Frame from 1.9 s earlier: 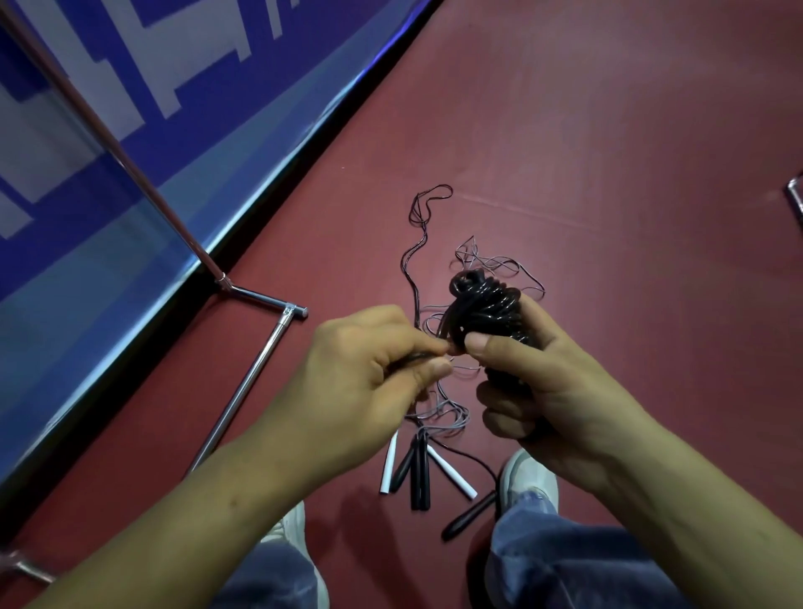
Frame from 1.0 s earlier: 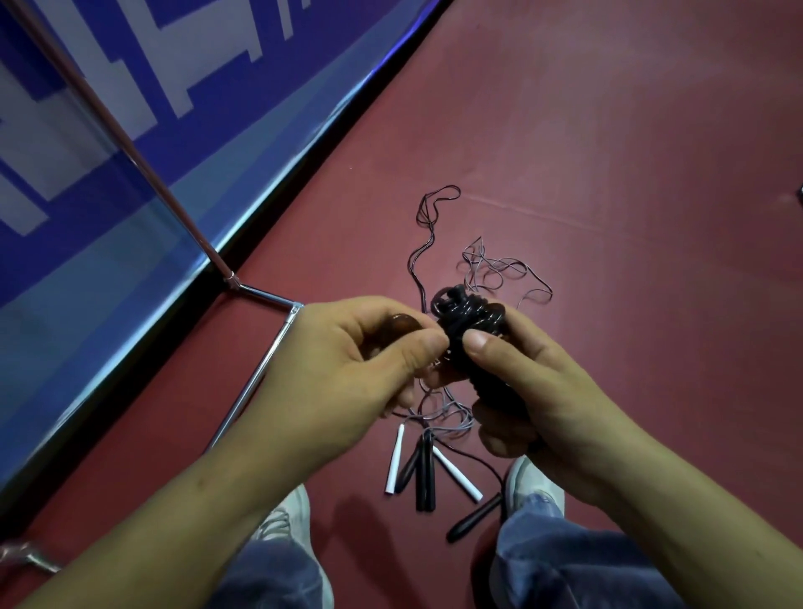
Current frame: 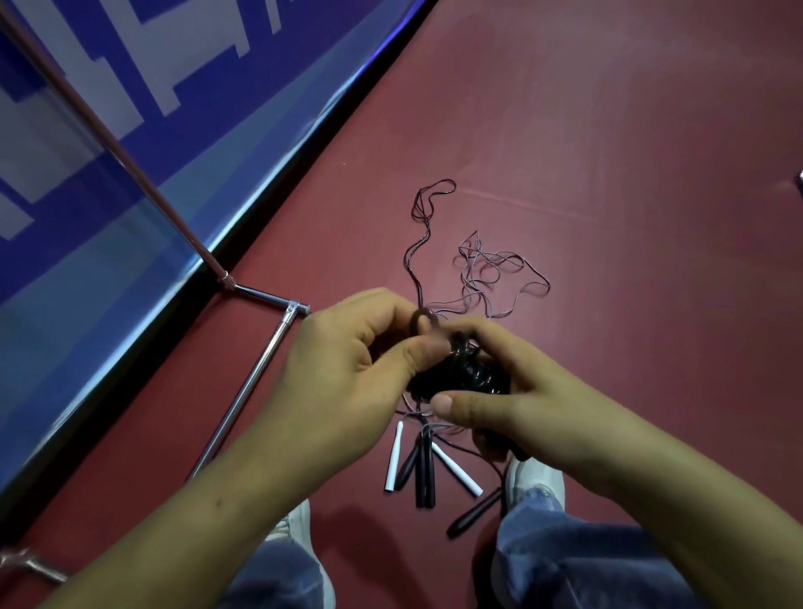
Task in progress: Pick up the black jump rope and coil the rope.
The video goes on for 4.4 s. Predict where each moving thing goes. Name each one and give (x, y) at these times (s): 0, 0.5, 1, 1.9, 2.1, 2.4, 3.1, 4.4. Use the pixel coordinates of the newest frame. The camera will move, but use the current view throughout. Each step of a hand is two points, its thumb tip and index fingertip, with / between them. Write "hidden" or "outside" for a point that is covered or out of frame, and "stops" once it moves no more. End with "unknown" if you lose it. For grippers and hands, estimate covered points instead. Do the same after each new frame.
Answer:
black jump rope: (464, 369) (477, 345) (465, 345) (465, 349) (460, 352) (454, 367) (463, 376) (489, 357)
left hand: (441, 340)/(433, 349) (432, 330)/(433, 268) (430, 329)/(426, 248) (430, 341)/(421, 342) (423, 353)/(415, 353) (420, 368)/(421, 363) (439, 368)/(442, 361) (447, 343)/(468, 321)
right hand: (428, 406)/(420, 349) (476, 327)/(447, 308) (467, 329)/(443, 307) (464, 342)/(443, 314) (451, 347)/(432, 323) (441, 362)/(424, 339) (449, 372)/(431, 345) (479, 336)/(457, 319)

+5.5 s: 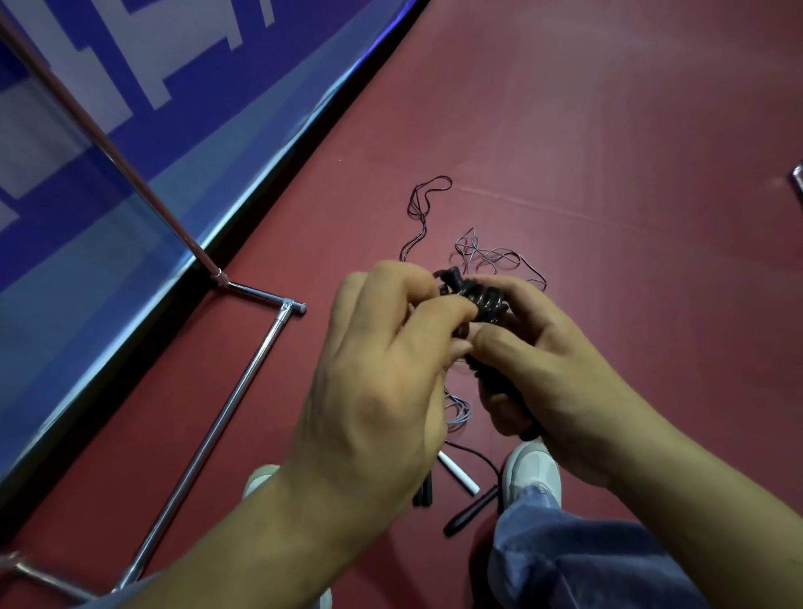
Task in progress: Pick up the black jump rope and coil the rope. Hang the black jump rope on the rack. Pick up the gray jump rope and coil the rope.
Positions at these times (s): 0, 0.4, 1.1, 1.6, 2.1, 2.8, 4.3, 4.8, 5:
black jump rope: (483, 324) (486, 338) (429, 358) (431, 367) (392, 330) hidden hidden hidden hidden
left hand: (446, 325)/(454, 309) (461, 340)/(454, 346) (418, 248)/(415, 263) (415, 284)/(405, 289) (354, 211)/(356, 230) unknown
right hand: (457, 326)/(449, 289) (450, 352)/(431, 318) (419, 374)/(398, 351) (415, 403)/(394, 341) (380, 378)/(371, 330) unknown

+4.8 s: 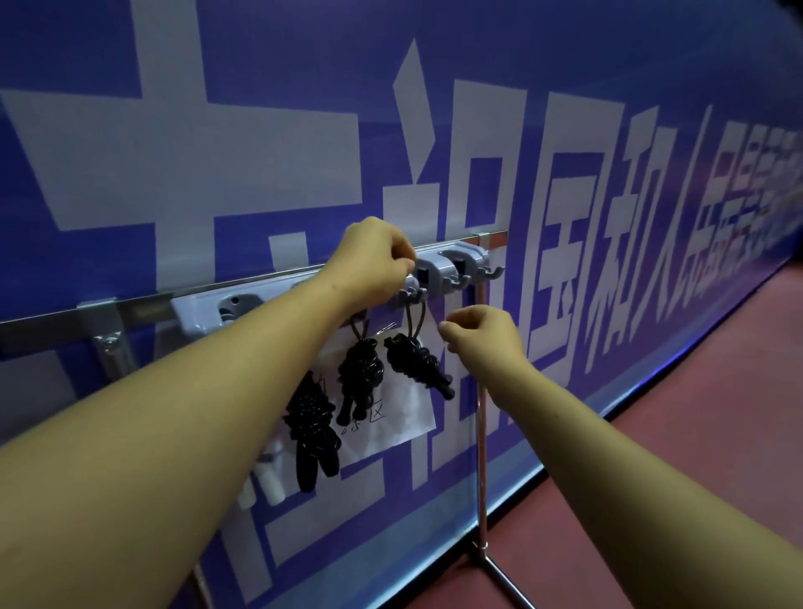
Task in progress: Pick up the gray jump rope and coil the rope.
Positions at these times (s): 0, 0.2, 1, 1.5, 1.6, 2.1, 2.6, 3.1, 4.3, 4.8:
left hand: (407, 259)/(415, 260) (437, 270)/(451, 275) outside outside outside outside outside outside outside outside
right hand: (440, 324)/(440, 320) (499, 362)/(495, 366) outside outside outside outside outside outside outside outside

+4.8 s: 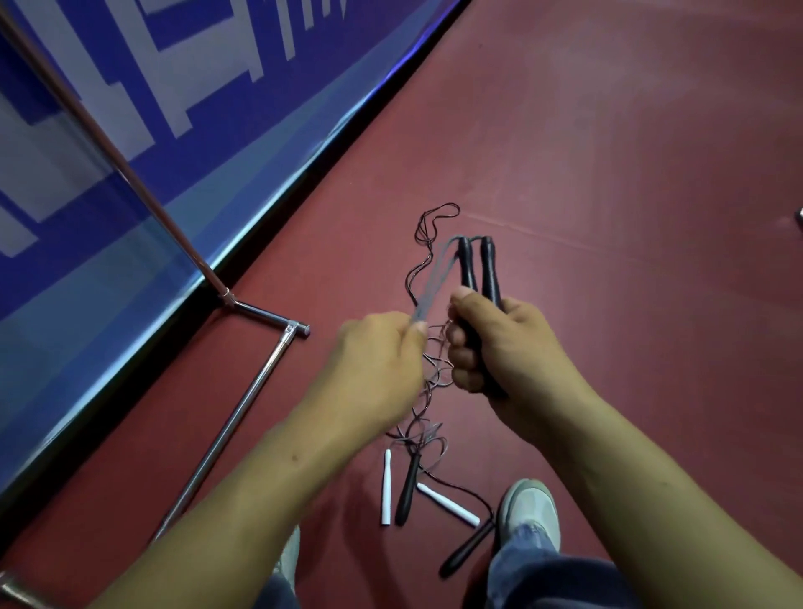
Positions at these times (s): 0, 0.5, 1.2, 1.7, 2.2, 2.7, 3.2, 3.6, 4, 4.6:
gray jump rope with black handles: (481, 308) (491, 302) (482, 302) (474, 301) (491, 284) (449, 360) (409, 457) (458, 343) (455, 345) (432, 358)
left hand: (421, 319)/(415, 358) (493, 372)/(454, 370) (503, 379)/(451, 373) (484, 365)/(432, 376) (467, 380)/(426, 379) (419, 354)/(415, 357) (415, 409)/(404, 405) (439, 376)/(456, 365) (469, 401)/(398, 414) (444, 384)/(399, 428)
right hand: (449, 292)/(455, 316) (479, 270)/(453, 292) (465, 273)/(458, 287) (446, 275)/(429, 275) (465, 293)/(470, 313) (444, 392)/(459, 402) (413, 516)/(439, 511) (435, 381)/(434, 389) (447, 366)/(452, 363) (437, 393)/(428, 382)

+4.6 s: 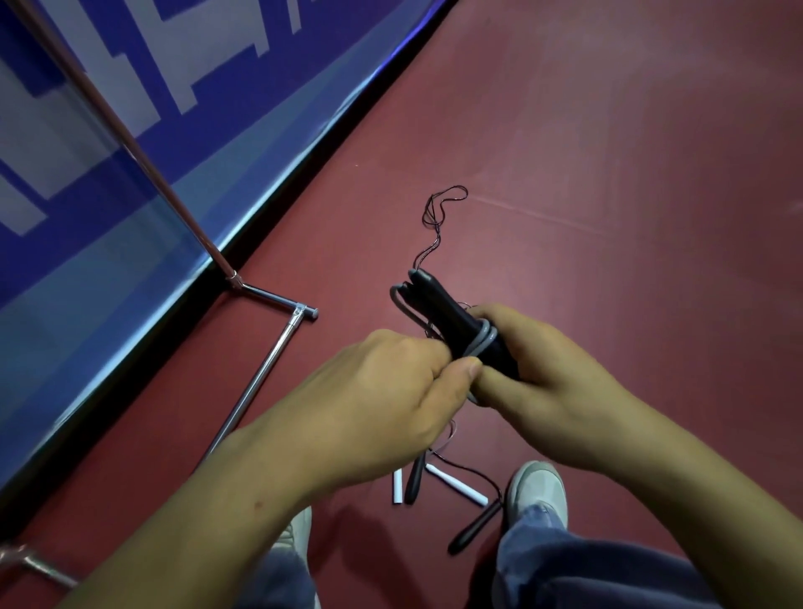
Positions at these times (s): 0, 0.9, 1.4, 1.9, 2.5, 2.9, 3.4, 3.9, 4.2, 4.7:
gray jump rope with black handles: (464, 331) (475, 342) (420, 425) (503, 320) (435, 447) (488, 322) (448, 450) (484, 323) (462, 435) (507, 303)
left hand: (475, 358)/(427, 403) (461, 404)/(413, 408) (431, 386)/(412, 378) (455, 380)/(431, 415) (427, 398)/(408, 390) (436, 367)/(422, 404) (425, 400)/(426, 393) (439, 365)/(402, 385) (444, 396)/(439, 397) (454, 364)/(427, 401)
right hand: (464, 369)/(454, 358) (476, 375)/(493, 375) (420, 466)/(447, 458) (493, 360)/(489, 355) (442, 486)/(460, 470) (482, 365)/(489, 366) (469, 483)/(474, 472) (486, 355)/(487, 353) (495, 449)/(493, 451) (492, 354)/(497, 352)

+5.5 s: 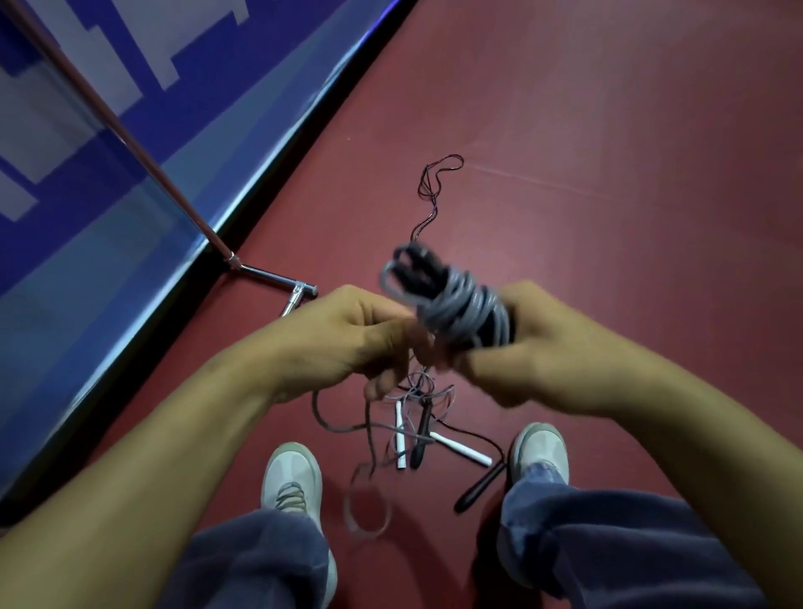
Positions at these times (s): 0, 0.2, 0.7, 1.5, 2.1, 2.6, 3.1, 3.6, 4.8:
gray jump rope with black handles: (459, 310) (539, 222) (423, 411) (476, 357) (481, 282) (459, 379) (475, 339) (486, 293) (465, 379)
left hand: (434, 329)/(431, 366) (436, 354)/(429, 385) (421, 312)/(414, 312) (444, 356)/(418, 350) (431, 320)/(433, 344) (406, 336)/(404, 334) (422, 327)/(437, 345) (456, 362)/(431, 379) (432, 326)/(433, 350)
right hand: (461, 366)/(452, 368) (525, 280)/(524, 277) (447, 434)/(438, 415) (497, 387)/(470, 369) (474, 337)/(458, 302) (494, 401)/(431, 365) (486, 424)/(452, 389) (497, 328)/(474, 266) (497, 461)/(440, 416)

